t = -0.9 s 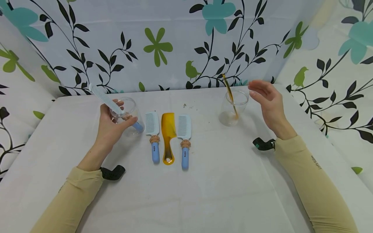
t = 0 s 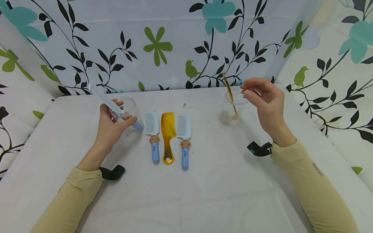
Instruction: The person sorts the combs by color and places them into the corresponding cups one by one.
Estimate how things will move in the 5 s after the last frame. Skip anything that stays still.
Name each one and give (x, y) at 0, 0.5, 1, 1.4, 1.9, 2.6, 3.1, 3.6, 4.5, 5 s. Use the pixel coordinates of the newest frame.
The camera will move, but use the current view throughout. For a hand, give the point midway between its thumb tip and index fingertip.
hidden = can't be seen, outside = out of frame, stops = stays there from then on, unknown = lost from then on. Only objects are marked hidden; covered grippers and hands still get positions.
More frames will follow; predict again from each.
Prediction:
right hand: (243, 89) (208, 113) (193, 121) (183, 120) (183, 122) (181, 123) (179, 124) (181, 120) (182, 123) (184, 117)

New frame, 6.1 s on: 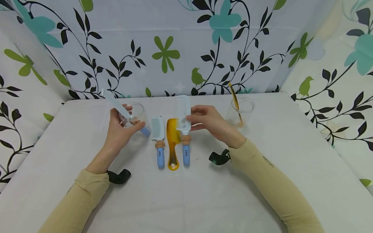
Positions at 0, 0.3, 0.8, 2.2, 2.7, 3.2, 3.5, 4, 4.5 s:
light blue wide-tooth comb: (185, 133) (180, 130) (166, 109) (146, 87) (132, 95) (131, 108) stops
right hand: (184, 116) (177, 112) (167, 93) (150, 75) (129, 84) (126, 95) (128, 95) (137, 101) (150, 108)

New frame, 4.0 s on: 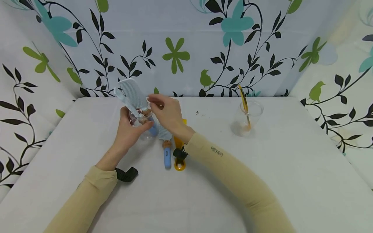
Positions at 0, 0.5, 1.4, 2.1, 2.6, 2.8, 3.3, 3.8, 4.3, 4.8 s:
left hand: (140, 113) (140, 113) (140, 113) (139, 112) (139, 111) (135, 107) (121, 98) (124, 98) (173, 108) (187, 114)
right hand: (147, 100) (160, 108) (213, 109) (251, 98) (249, 103) (247, 105) (246, 107) (243, 110) stops

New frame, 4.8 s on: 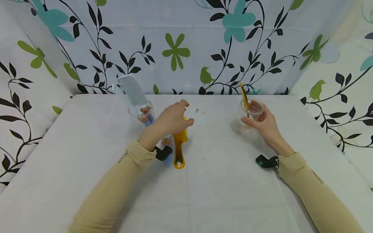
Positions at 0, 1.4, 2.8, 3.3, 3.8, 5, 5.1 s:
amber yellow comb: (180, 141) (180, 140) (179, 137) (183, 138) (189, 136) (203, 130) (205, 130)
left hand: (187, 113) (182, 122) (182, 127) (187, 128) (194, 121) (199, 112) (200, 111)

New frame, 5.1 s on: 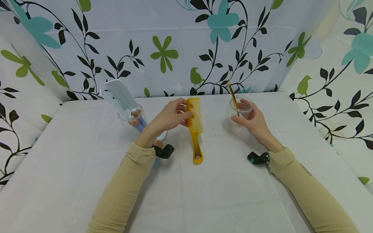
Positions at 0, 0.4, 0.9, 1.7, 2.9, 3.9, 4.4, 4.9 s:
amber yellow comb: (195, 129) (198, 125) (203, 113) (201, 96) (210, 96) (219, 97) (223, 97) (232, 104)
left hand: (189, 111) (189, 105) (189, 97) (181, 87) (190, 90) (202, 95) (206, 95) (212, 97)

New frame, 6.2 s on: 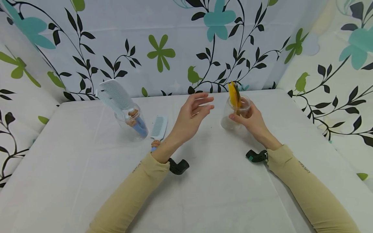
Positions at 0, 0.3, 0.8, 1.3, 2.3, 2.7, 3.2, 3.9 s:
left hand: (206, 102) (187, 106) (151, 113) (129, 121) (120, 111) stops
right hand: (232, 106) (232, 106) (232, 106) (233, 105) (235, 102) (236, 100) (236, 97) (223, 106)

